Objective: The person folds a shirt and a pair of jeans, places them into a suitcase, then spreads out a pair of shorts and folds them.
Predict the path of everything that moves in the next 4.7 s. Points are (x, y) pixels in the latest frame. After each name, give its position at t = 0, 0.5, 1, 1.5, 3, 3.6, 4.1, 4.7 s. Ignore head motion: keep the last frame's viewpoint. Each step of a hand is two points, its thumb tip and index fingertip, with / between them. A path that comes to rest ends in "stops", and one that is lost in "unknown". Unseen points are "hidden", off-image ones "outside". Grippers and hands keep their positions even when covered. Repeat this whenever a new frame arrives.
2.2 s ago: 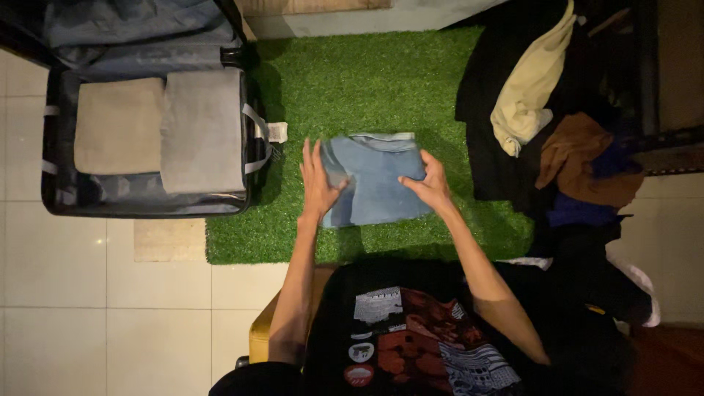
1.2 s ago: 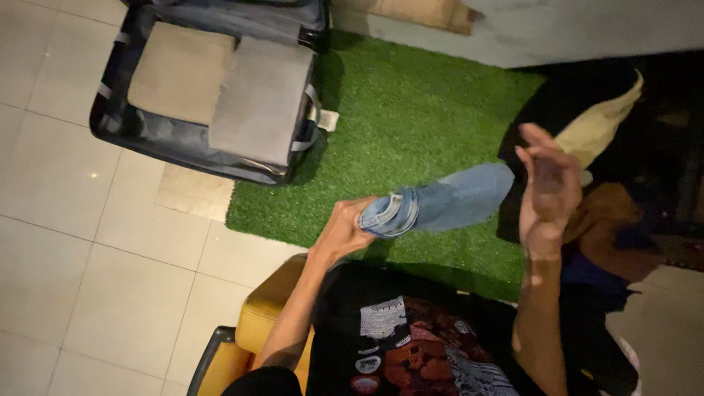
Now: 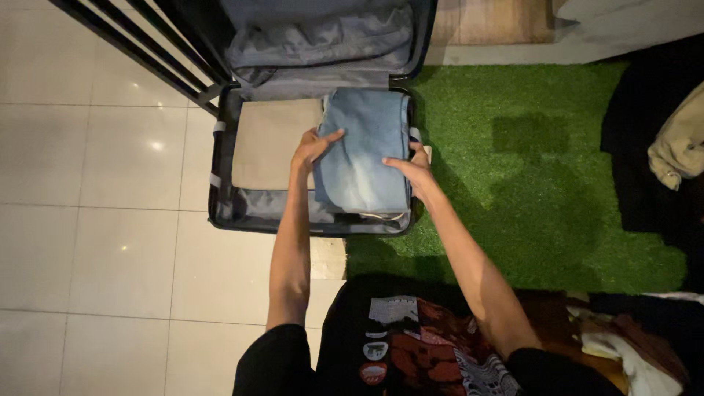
folded blue jeans: (363, 152) (365, 151) (369, 155) (371, 160) (373, 160) (374, 164) (385, 161) (398, 173)
left hand: (342, 130)/(333, 133) (339, 157)/(323, 141) (344, 159)/(319, 146) (365, 143)/(349, 116) (367, 166)/(347, 138) (367, 166)/(351, 137) (375, 166)/(358, 137) (476, 286)/(492, 267)
right hand: (383, 160)/(407, 143) (397, 175)/(417, 141) (395, 177)/(418, 143) (375, 142)/(393, 114) (375, 177)/(392, 147) (375, 136)/(395, 106) (430, 180)/(443, 154) (495, 291)/(515, 271)

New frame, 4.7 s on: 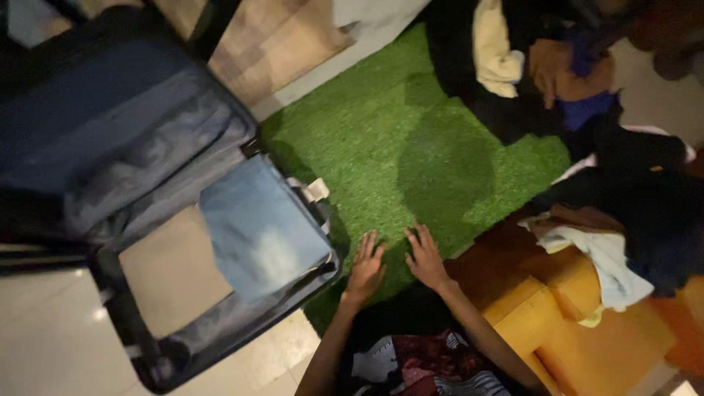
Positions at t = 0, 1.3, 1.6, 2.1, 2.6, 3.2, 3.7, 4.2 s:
pale yellow shorts: (495, 49) (495, 49) (495, 49) (466, 55) (482, 57) (434, 151) (439, 139) (438, 167)
left hand: (387, 265)/(386, 241) (494, 175)/(490, 165) (540, 126)/(535, 114) (523, 77)/(518, 54) (533, 74)/(519, 72) (417, 205)/(399, 210) (431, 208)/(400, 208) (492, 162)/(447, 130)
right hand: (407, 255)/(406, 229) (513, 161)/(507, 154) (542, 118)/(537, 112) (543, 66)/(544, 45) (540, 71)/(542, 60) (535, 80)/(538, 59) (459, 181)/(448, 147) (491, 107)/(474, 89)

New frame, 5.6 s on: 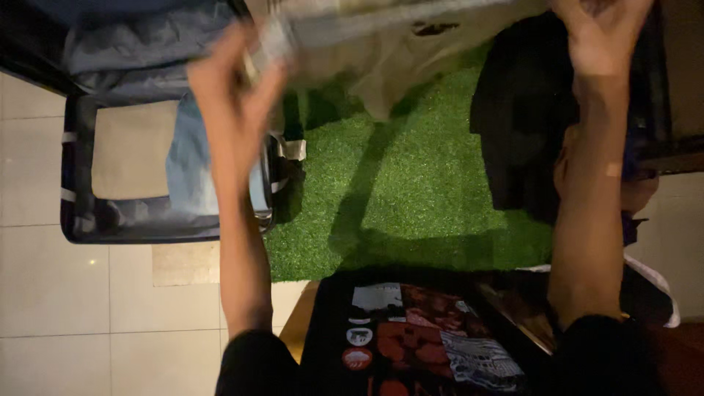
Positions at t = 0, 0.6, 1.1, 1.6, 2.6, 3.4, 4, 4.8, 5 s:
pale yellow shorts: (391, 49) (406, 141) (409, 146) (405, 163) (406, 158) stops
left hand: (292, 68)/(276, 50) (383, 220)/(392, 205) (319, 192)/(300, 187) (310, 213)/(304, 216) (329, 159)/(324, 153) (346, 191)/(333, 167) (366, 210)/(357, 186) (357, 211)/(344, 188) (337, 212)/(320, 191)

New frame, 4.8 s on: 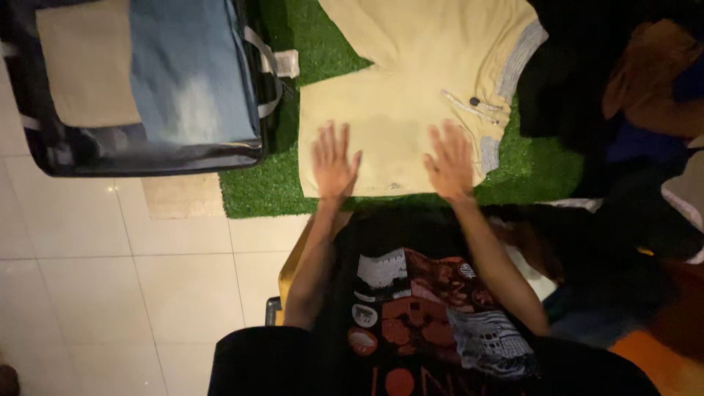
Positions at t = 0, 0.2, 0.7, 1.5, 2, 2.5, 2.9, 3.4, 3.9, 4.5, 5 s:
pale yellow shorts: (412, 79) (412, 79) (412, 79) (412, 79) (412, 79) (412, 79) (415, 67) (420, 67) (415, 62) (409, 60) (409, 60)
left hand: (363, 152)/(348, 125) (341, 154)/(320, 130) (367, 145)/(353, 118) (346, 138)/(327, 113) (370, 151)/(359, 122) (341, 81)/(321, 67) (332, 10)/(328, 15) outside outside outside outside
right hand: (421, 157)/(430, 128) (438, 159)/(449, 132) (422, 155)/(433, 126) (433, 145)/(445, 116) (419, 154)/(425, 124) (469, 114)/(471, 95) (478, 80)/(482, 58) (508, 50)/(516, 23) (492, 27)/(499, 3) (489, 15)/outside (469, 1)/outside

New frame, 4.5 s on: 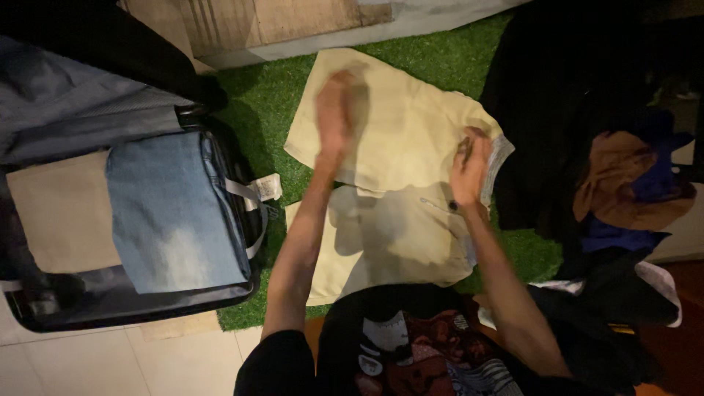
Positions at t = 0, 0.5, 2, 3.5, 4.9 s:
left hand: (349, 94)/(350, 89) (375, 114)/(362, 79) (354, 123)/(348, 90) (364, 146)/(356, 114) (341, 80)/(350, 54)
right hand: (462, 152)/(463, 127) (443, 139)/(459, 109) (431, 144)/(446, 114) (426, 162)/(441, 131) (495, 144)/(498, 132)

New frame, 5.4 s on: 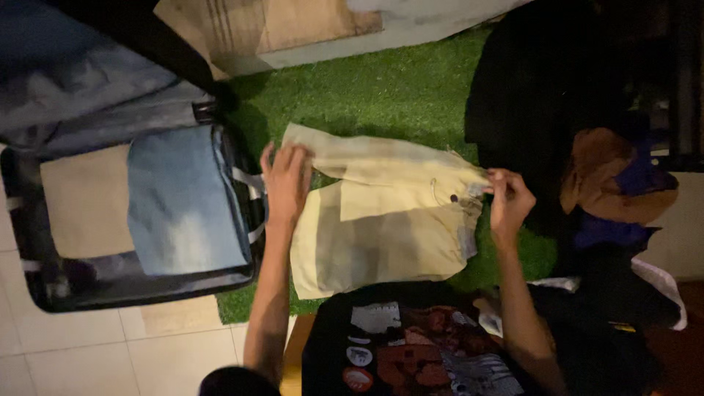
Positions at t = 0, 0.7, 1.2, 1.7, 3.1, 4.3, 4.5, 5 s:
pale yellow shorts: (383, 207) (390, 241) (384, 248) (386, 243) (386, 243) (386, 235) (382, 238) (402, 219)
left hand: (310, 166)/(310, 156) (310, 288)/(312, 283) (308, 318)/(313, 311) (307, 319)/(315, 313) (318, 248)/(318, 239) (359, 187)/(354, 173) (358, 192)/(353, 179) (369, 169)/(368, 158)
right hand: (497, 175)/(493, 175) (480, 241)/(516, 219) (475, 262)/(506, 243) (475, 271)/(500, 251) (475, 262)/(490, 252) (466, 246)/(476, 243) (457, 248)/(464, 241) (483, 224)/(508, 210)

